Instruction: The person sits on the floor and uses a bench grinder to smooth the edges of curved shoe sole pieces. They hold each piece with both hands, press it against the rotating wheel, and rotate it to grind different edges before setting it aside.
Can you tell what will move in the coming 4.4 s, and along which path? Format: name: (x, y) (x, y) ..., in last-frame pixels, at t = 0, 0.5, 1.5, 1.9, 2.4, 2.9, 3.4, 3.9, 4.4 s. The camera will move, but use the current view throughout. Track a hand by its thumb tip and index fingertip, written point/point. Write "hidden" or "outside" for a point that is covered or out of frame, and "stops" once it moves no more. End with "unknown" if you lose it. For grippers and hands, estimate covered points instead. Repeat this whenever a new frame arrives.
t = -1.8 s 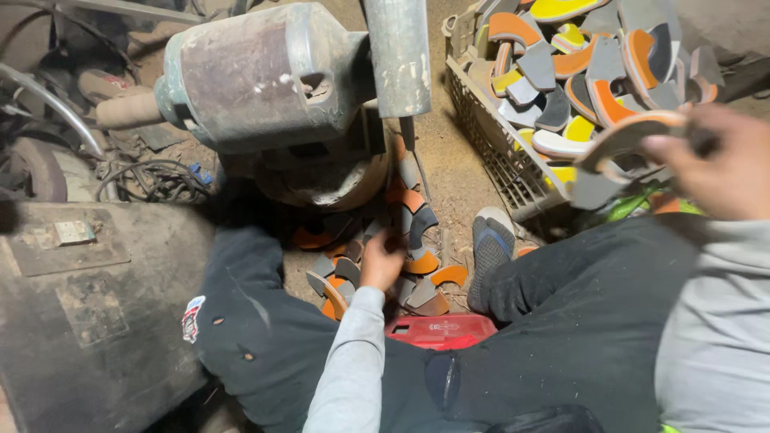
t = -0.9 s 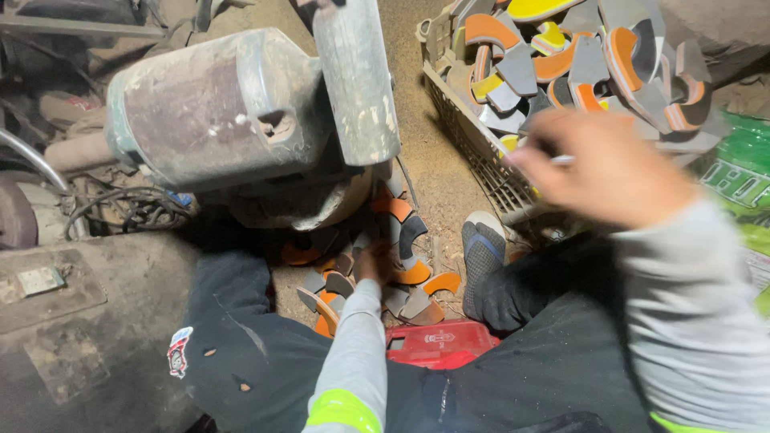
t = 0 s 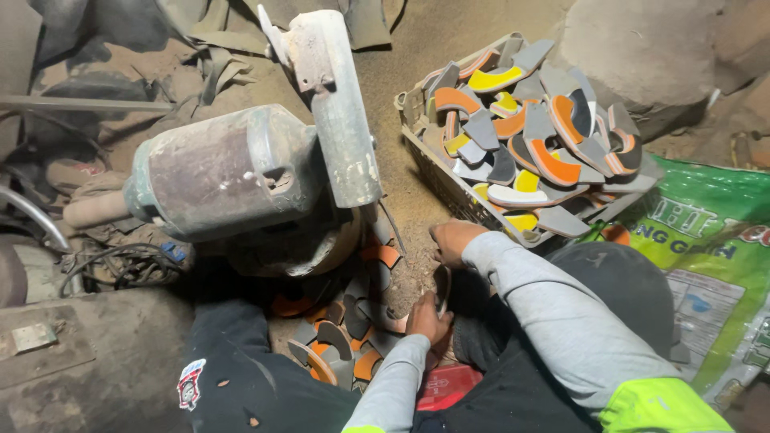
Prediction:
curved black and grey sole piece with striped edge: (442, 286) (452, 283) (427, 224) (425, 217) (428, 224) (424, 221) (430, 229) (438, 232) (440, 238)
left hand: (453, 307)/(441, 292) (473, 320)/(456, 298) (446, 244)/(458, 251) (444, 241)/(457, 245) (456, 253)/(455, 260) (442, 241)/(450, 246) (447, 263)/(421, 243) (428, 260)/(417, 244) (435, 264)/(424, 248)
right hand: (430, 259)/(436, 241) (428, 255)/(436, 238) (394, 185)/(392, 177) (391, 179)/(393, 172) (400, 192)/(396, 179) (384, 174)/(390, 169) (412, 197)/(411, 190) (417, 191)/(426, 191) (417, 195)/(426, 195)

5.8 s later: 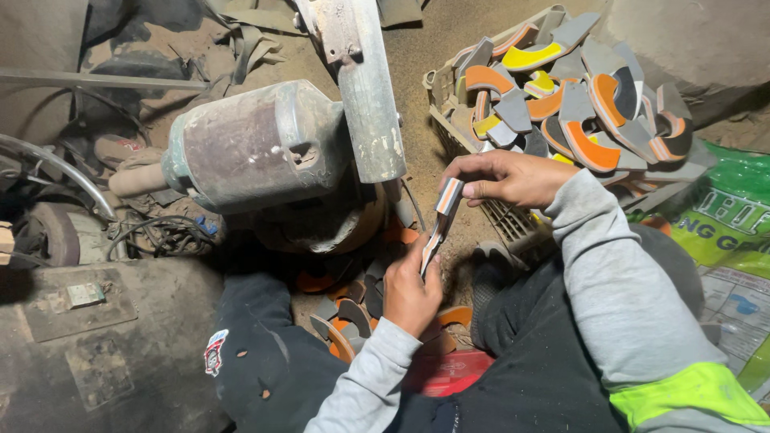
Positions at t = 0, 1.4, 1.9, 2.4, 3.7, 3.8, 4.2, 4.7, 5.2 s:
curved black and grey sole piece with striped edge: (442, 221) (447, 207) (445, 206) (447, 213) (435, 217) (435, 216) (433, 216) (428, 213) (426, 208)
left hand: (435, 258)/(431, 232) (506, 219)/(487, 199) (505, 223)/(485, 204) (493, 239)/(487, 220) (461, 246)/(460, 221) (459, 244)/(460, 224) (450, 240)/(451, 210) (434, 235)/(440, 214) (428, 227)/(438, 208)
right hand: (464, 194)/(447, 185) (427, 198)/(420, 171) (423, 193)/(417, 170) (418, 185)/(419, 167) (417, 172)/(421, 159) (416, 171)/(421, 158) (415, 169)/(422, 156) (414, 162)/(423, 152) (416, 157)/(428, 147)

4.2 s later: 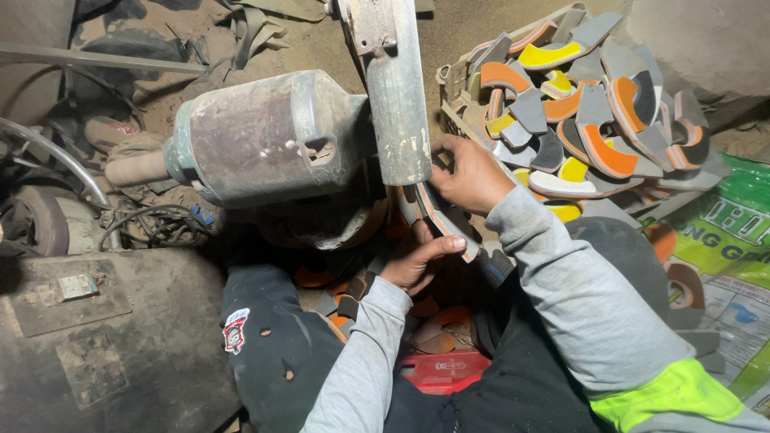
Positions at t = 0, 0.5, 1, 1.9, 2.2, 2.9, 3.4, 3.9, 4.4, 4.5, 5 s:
curved black and grey sole piece with striped edge: (440, 216) (436, 214) (433, 208) (434, 206) (436, 211) (454, 204) (475, 213) (461, 212) (455, 207) (454, 206) (461, 210)
left hand: (459, 243)/(459, 211) (444, 237)/(449, 215) (438, 228)/(447, 209) (438, 228)/(443, 205) (453, 237)/(455, 218) (493, 240)/(477, 212) (497, 250)/(458, 225) (505, 242)/(475, 227) (510, 240)/(487, 215) (510, 241)/(495, 220) (492, 239)/(484, 210)
right hand: (425, 167)/(431, 154) (423, 160)/(432, 150) (424, 155)/(436, 145) (422, 154)/(432, 145) (422, 165)/(424, 151) (440, 183)/(426, 159) (500, 197)/(463, 182) (461, 200)/(438, 181) (450, 195)/(433, 176) (451, 195)/(433, 174) (433, 176)/(427, 155)

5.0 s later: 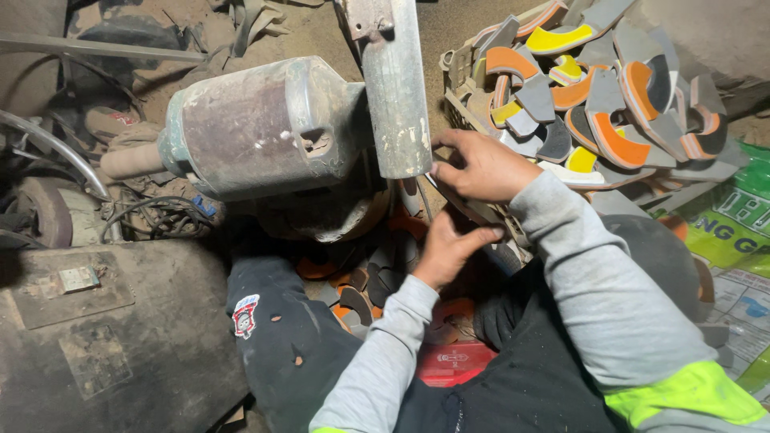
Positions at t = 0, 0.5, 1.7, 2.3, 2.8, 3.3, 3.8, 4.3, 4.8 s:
curved black and grey sole piece with striped edge: (464, 204) (473, 196) (459, 189) (456, 188) (456, 183) (451, 177) (448, 175) (445, 176) (442, 175)
left hand: (496, 234)/(489, 204) (494, 238)/(457, 212) (502, 235)/(514, 217) (509, 227)/(514, 203) (512, 221)/(518, 201) (506, 224)/(513, 199) (499, 223)/(505, 200) (488, 229)/(492, 209) (481, 227)/(487, 207)
right hand: (435, 170)/(430, 149) (488, 178)/(465, 164) (459, 199)/(462, 160) (466, 194)/(453, 160) (471, 189)/(454, 157) (465, 184)/(452, 152) (454, 186)/(450, 147) (445, 184)/(453, 150) (441, 180)/(456, 152)

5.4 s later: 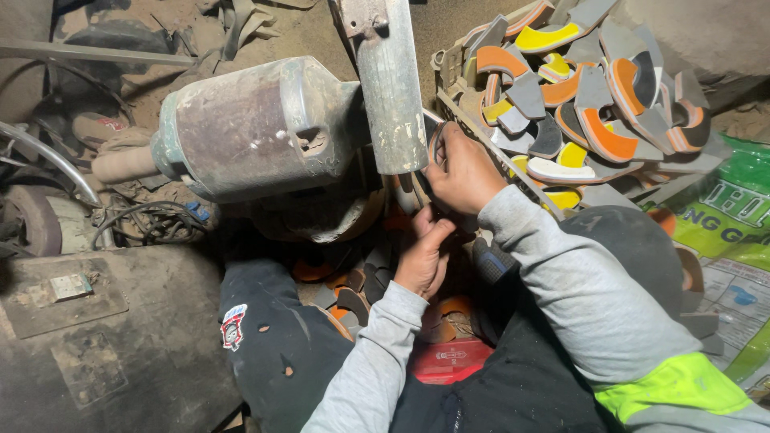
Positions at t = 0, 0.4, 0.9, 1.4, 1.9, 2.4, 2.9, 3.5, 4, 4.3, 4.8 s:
curved black and grey sole piece with striped edge: (428, 176) (429, 173) (429, 174) (428, 174) (453, 204) (444, 204) (440, 182) (438, 174) (438, 174) (441, 184) (434, 183)
left hand: (448, 222)/(443, 196) (438, 215)/(436, 201) (436, 206)/(431, 204) (435, 201)/(433, 201) (498, 226)/(503, 221) (466, 247)/(461, 232) (514, 225)/(519, 205) (508, 212)/(516, 189) (499, 224)/(507, 198) (483, 223)/(489, 220) (449, 213)/(445, 213)
right hand: (427, 161)/(444, 144) (417, 146)/(438, 138) (416, 143)/(439, 135) (418, 141)/(437, 130) (442, 195)/(451, 183) (452, 210)/(449, 197) (448, 190)/(452, 166) (456, 171)/(444, 159) (433, 176)/(444, 155) (430, 168)/(447, 158) (427, 142)/(441, 143)

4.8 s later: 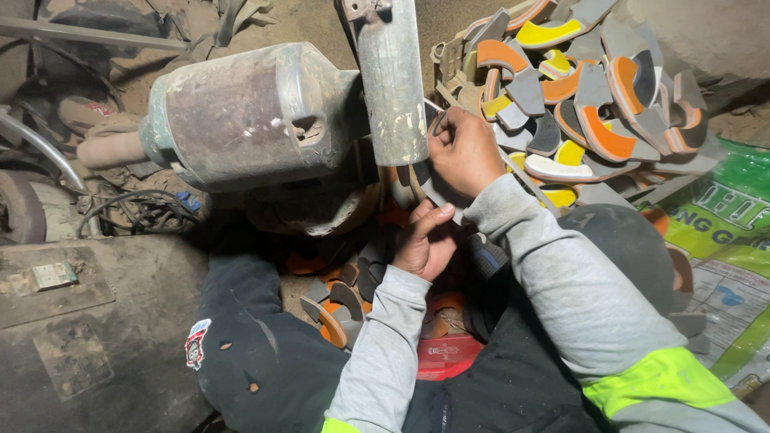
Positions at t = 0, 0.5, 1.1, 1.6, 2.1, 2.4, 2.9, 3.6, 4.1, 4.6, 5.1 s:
curved black and grey sole piece with striped edge: (432, 178) (431, 167) (447, 185) (446, 186) (436, 171) (435, 164) (437, 168) (431, 147) (460, 213) (448, 182) (442, 173)
left hand: (446, 209)/(442, 208) (431, 189)/(442, 167) (484, 209)/(488, 207) (517, 216)/(521, 212) (549, 182)/(549, 166) (544, 180)/(544, 161) (478, 210)/(483, 204) (430, 184)/(430, 181) (529, 219)/(531, 224) (469, 217)/(462, 225) (520, 174)/(504, 149)
right hand: (426, 136)/(440, 137) (421, 109)/(438, 114) (428, 152)/(441, 154) (448, 185)/(458, 171) (444, 175)/(444, 152) (442, 162)/(440, 133) (435, 148)/(448, 135) (424, 98)/(439, 91) (454, 199)/(453, 191) (460, 182)/(454, 144) (457, 188)/(425, 140)

